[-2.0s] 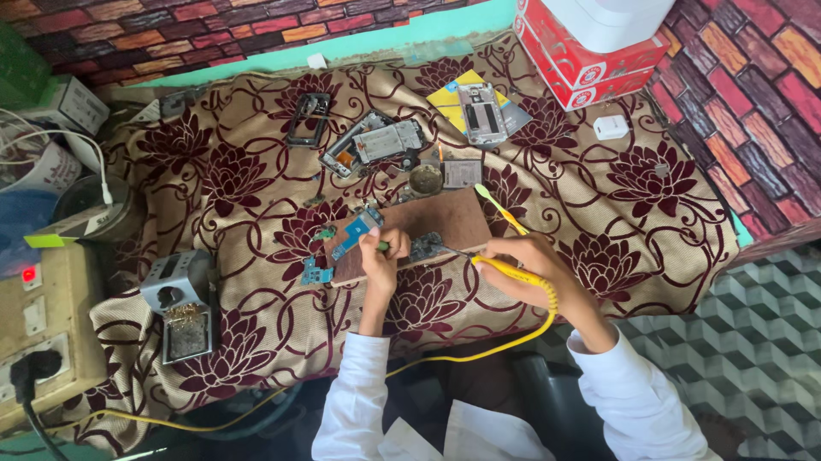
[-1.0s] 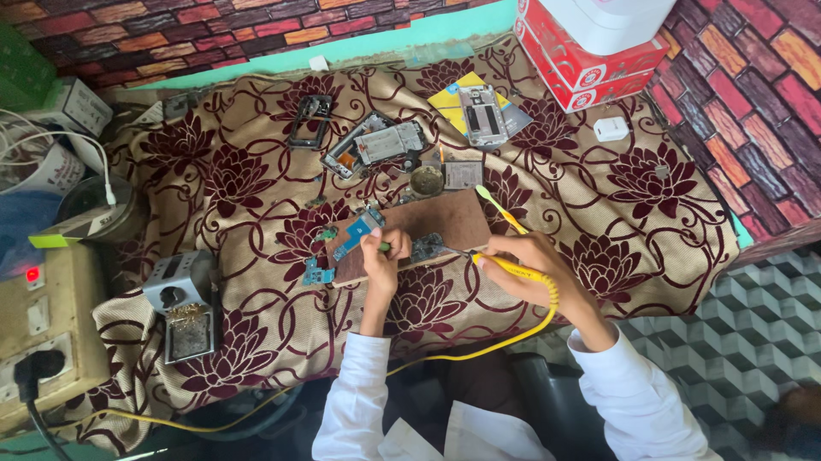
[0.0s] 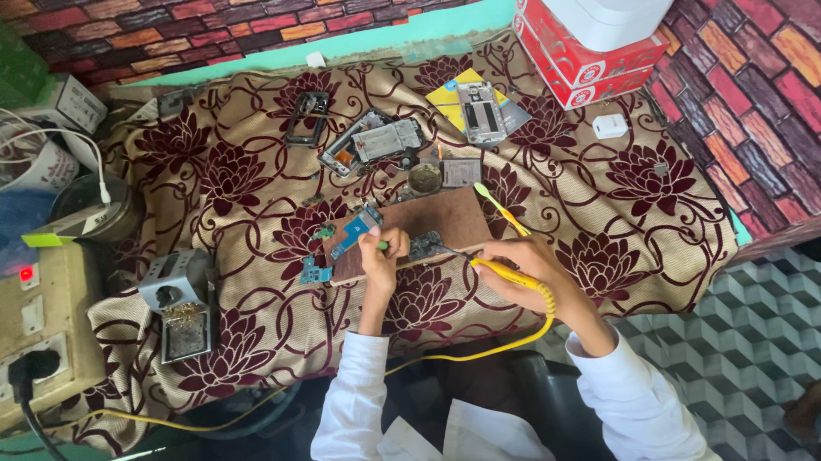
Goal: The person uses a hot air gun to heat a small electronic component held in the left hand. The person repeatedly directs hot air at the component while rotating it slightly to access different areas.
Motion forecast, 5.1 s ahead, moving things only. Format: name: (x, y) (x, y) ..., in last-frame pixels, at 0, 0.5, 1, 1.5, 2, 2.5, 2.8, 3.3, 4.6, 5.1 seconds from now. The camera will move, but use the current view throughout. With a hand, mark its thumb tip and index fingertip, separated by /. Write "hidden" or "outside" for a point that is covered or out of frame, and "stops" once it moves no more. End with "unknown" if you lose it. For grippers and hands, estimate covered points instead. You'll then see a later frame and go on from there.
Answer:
right hand: (479, 271)/(491, 271) (482, 255)/(489, 260) (471, 264)/(477, 266) (474, 268)/(486, 275) stops

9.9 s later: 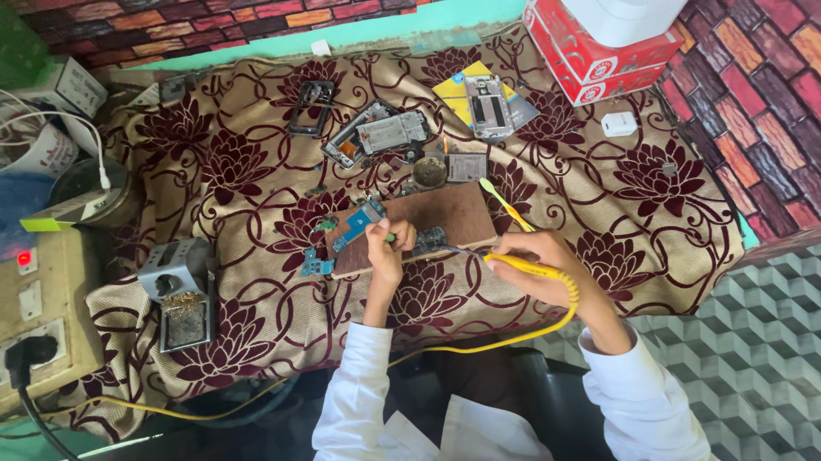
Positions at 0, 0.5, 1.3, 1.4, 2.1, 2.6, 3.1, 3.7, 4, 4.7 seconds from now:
yellow soldering iron: (518, 264) (508, 267) (507, 281) (506, 279) (518, 263) (524, 253) (525, 250) (509, 261) stops
right hand: (492, 268)/(500, 262) (485, 269)/(487, 260) (482, 283)/(504, 284) (480, 281)/(500, 280) (492, 264)/(506, 263) (500, 252)/(510, 263) (499, 248)/(507, 259) (484, 262)/(494, 259) (489, 267)/(500, 265) (486, 260)/(500, 263)

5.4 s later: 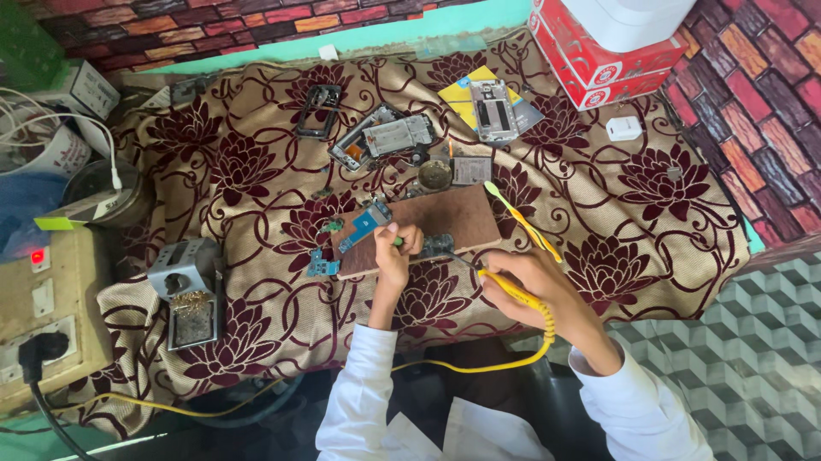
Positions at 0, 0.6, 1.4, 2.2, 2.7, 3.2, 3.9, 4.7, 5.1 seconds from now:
yellow soldering iron: (505, 284) (513, 277) (514, 272) (525, 260) (519, 273) (523, 262) stops
right hand: (482, 284)/(500, 288) (487, 274)/(506, 278) (489, 268)/(502, 271) (505, 251)/(508, 265) (493, 272)/(509, 270) (499, 258)/(508, 270) (498, 260)/(508, 271) (506, 251)/(510, 265) (499, 254)/(505, 266)

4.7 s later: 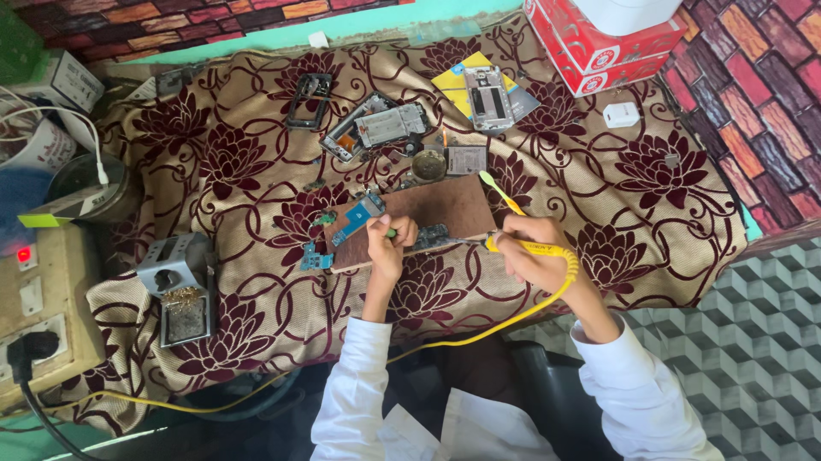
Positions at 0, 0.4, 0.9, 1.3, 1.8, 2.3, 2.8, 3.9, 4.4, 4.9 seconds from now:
yellow soldering iron: (522, 246) (516, 249) (514, 254) (510, 262) (518, 249) stops
right hand: (501, 240)/(505, 254) (494, 244)/(501, 256) (490, 251)/(497, 257) (485, 263)/(494, 260) (492, 246)/(504, 258) (491, 260)/(497, 255) (490, 250)/(499, 251) stops

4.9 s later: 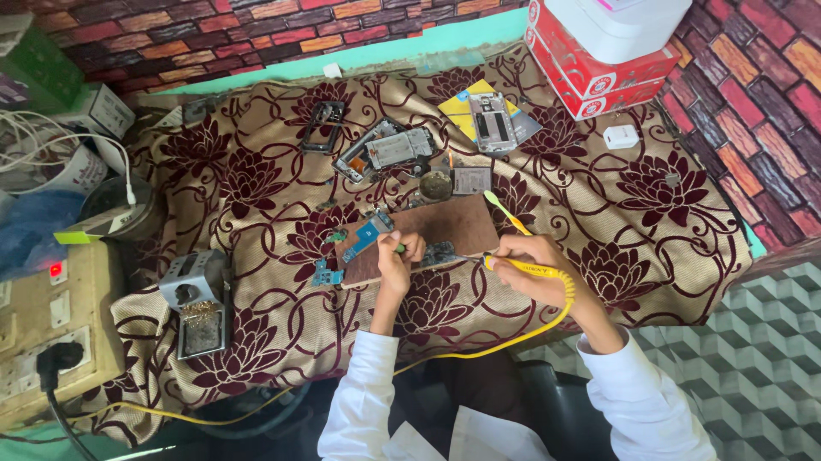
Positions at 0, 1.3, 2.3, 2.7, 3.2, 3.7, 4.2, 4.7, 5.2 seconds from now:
yellow soldering iron: (518, 265) (514, 272) (506, 276) (504, 279) (489, 307) (490, 300) (479, 207) (506, 255) (495, 307)
right hand: (493, 268)/(504, 273) (488, 268)/(500, 267) (481, 275)/(489, 275) (478, 275)/(487, 277) (468, 296)/(478, 298) (469, 286)/(477, 289) (461, 193)/(470, 199) (484, 244)/(492, 254) (475, 294)/(486, 297)

